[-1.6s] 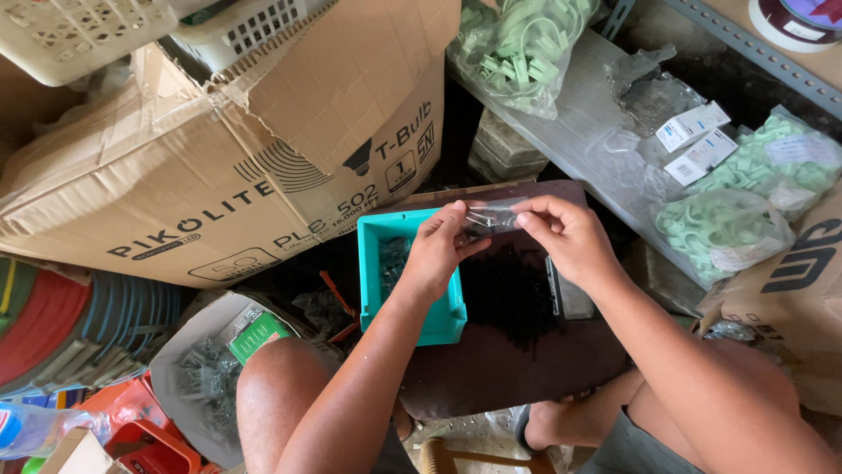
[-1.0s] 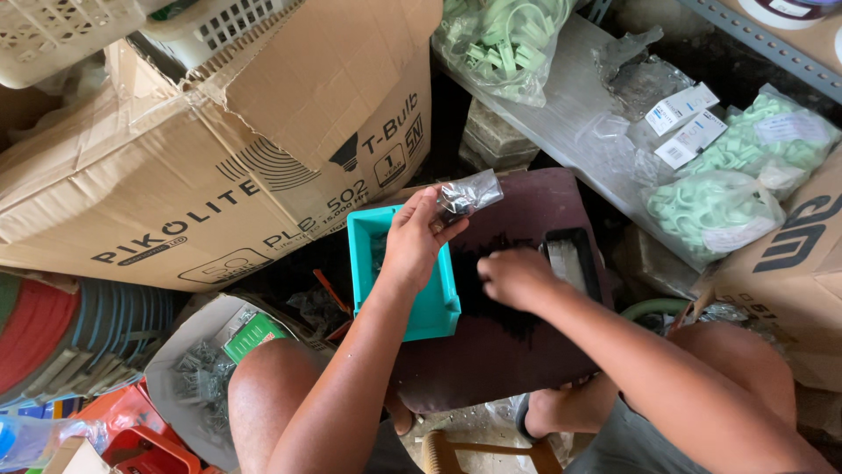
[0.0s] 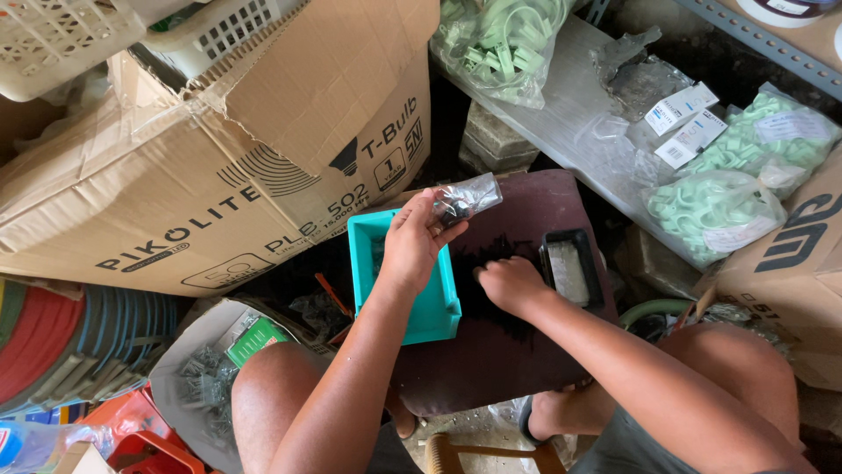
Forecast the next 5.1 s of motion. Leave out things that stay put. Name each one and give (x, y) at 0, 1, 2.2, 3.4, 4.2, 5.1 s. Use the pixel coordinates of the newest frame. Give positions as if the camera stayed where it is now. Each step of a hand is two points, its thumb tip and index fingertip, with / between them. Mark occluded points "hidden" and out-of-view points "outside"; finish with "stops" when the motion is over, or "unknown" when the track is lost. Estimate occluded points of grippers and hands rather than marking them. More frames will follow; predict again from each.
left hand: (428, 192)/(445, 189) (429, 188)/(445, 189) (443, 194)/(460, 199) (439, 196)/(456, 192) stops
right hand: (485, 277)/(486, 279) (493, 218)/(495, 227) (515, 201)/(513, 190) (524, 191)/(517, 182) (492, 272)/(489, 276) (529, 179)/(536, 168)

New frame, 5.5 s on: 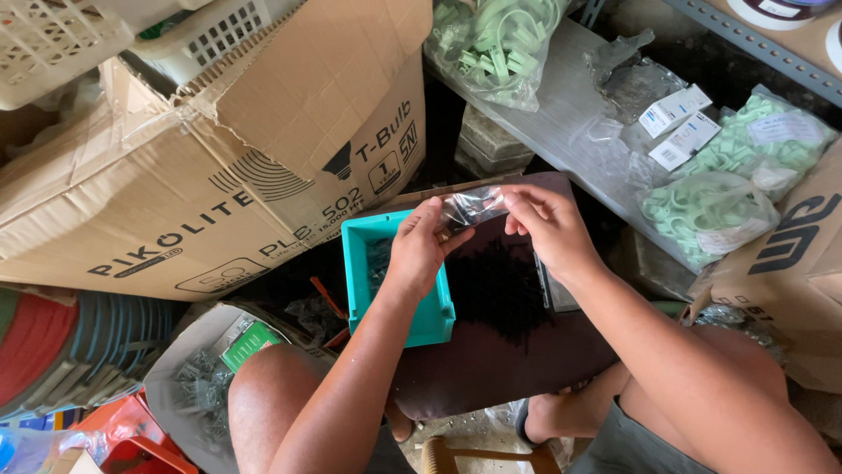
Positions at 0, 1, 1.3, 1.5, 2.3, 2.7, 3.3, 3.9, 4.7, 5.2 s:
left hand: (436, 200)/(454, 195) (442, 203)/(463, 197) (449, 205)/(461, 197) (451, 207)/(460, 195) (455, 210)/(464, 197) (447, 206)/(461, 198) (427, 199)/(445, 192) (425, 198)/(442, 192) (428, 199)/(446, 192) (437, 203)/(457, 195)
right hand: (504, 198)/(496, 190) (498, 212)/(483, 197) (503, 208)/(488, 195) (503, 205)/(487, 202) (499, 214)/(483, 198) (493, 217)/(484, 205) (491, 244)/(487, 243) (476, 277)/(480, 282) (528, 182)/(534, 170) (509, 203)/(498, 189)

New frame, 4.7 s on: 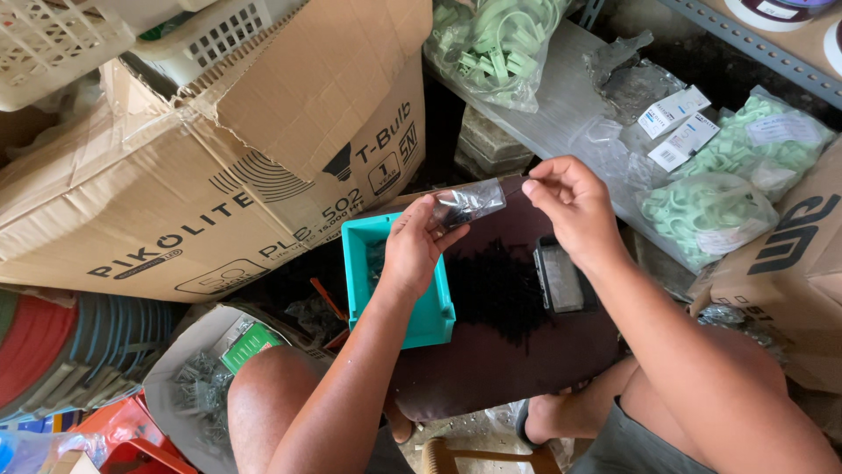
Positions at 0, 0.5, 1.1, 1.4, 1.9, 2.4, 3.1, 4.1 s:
right hand: (528, 183)/(534, 170) (510, 204)/(498, 189) (478, 223)/(472, 192) (481, 230)/(473, 196) (496, 218)/(492, 205) (489, 255)/(484, 253) (492, 263)/(492, 275) (522, 190)/(528, 174)

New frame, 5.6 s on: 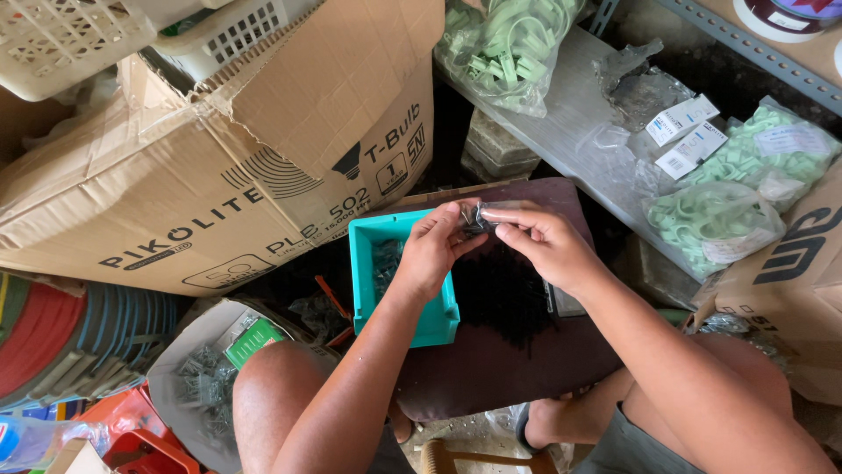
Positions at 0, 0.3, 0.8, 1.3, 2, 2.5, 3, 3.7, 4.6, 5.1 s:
small clear plastic bag of black pins: (479, 217) (485, 215) (473, 204) (475, 206) (476, 204) (484, 208) (479, 213) (486, 218) (473, 203) (470, 201)
left hand: (453, 205)/(474, 199) (451, 208)/(470, 202) (436, 199)/(454, 192) (436, 199)/(454, 192) (435, 198)/(453, 191) (444, 202)/(463, 195) (448, 203)/(468, 197) (451, 208)/(469, 202) (433, 198)/(452, 192) (430, 196)/(450, 189)
right hand: (490, 230)/(479, 210) (509, 212)/(503, 204) (483, 275)/(485, 274) (489, 284)/(489, 287) (540, 189)/(540, 178) (522, 202)/(514, 190) (501, 219)/(494, 201) (510, 216)/(507, 207) (483, 290)/(490, 292) (506, 220)/(501, 209)

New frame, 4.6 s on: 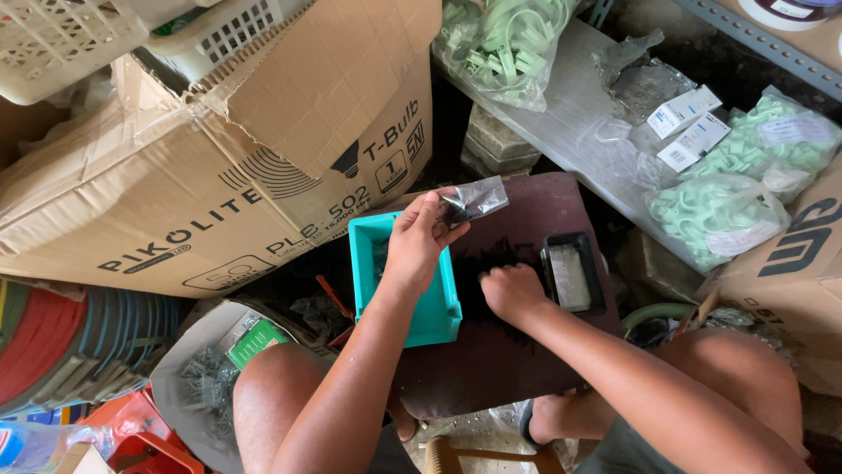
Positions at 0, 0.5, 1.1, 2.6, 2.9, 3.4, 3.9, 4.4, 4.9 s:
small clear plastic bag of black pins: (474, 200) (471, 198) (487, 201) (483, 216) (483, 206) (472, 203) (474, 201) (474, 202) (480, 205)
left hand: (433, 195)/(452, 189) (430, 194)/(450, 186) (443, 198)/(463, 190) (453, 203)/(474, 196) (444, 200)/(461, 193) (436, 198)/(451, 190) (436, 197)/(453, 190) (435, 198)/(451, 192) (442, 202)/(458, 195)
right hand: (485, 286)/(492, 288) (507, 216)/(502, 205) (524, 196)/(524, 184) (500, 223)/(494, 207) (523, 201)/(519, 189) (487, 278)/(478, 285) (483, 290)/(481, 289) (492, 245)/(485, 232) (535, 190)/(539, 177)

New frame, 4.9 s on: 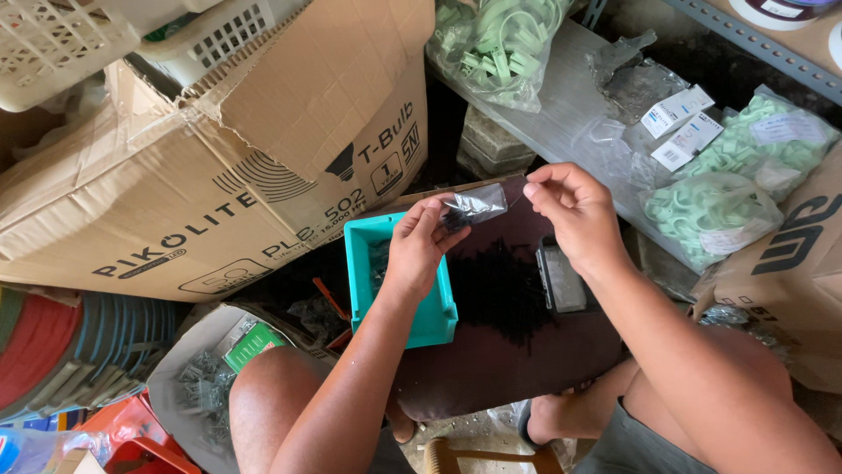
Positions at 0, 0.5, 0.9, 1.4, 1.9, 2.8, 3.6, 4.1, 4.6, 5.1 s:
small clear plastic bag of black pins: (474, 205) (475, 205) (475, 209) (474, 208) (475, 211) (480, 218) (489, 223) (489, 228) (487, 237) (482, 248)
left hand: (435, 203)/(451, 196) (436, 202)/(452, 195) (441, 204)/(456, 195) (455, 211)/(460, 195) (463, 216)/(463, 196) (495, 237)/(484, 210) (486, 228)/(487, 221) (482, 226)/(483, 214) (471, 226)/(476, 217) (461, 233)/(468, 224)
right hand: (527, 190)/(531, 177) (516, 199)/(505, 182) (512, 206)/(497, 189) (515, 204)/(503, 187) (487, 224)/(479, 201) (499, 220)/(513, 185) (521, 201)/(518, 200) (499, 224)/(499, 218) (497, 225)/(490, 217) (507, 243)/(481, 231)

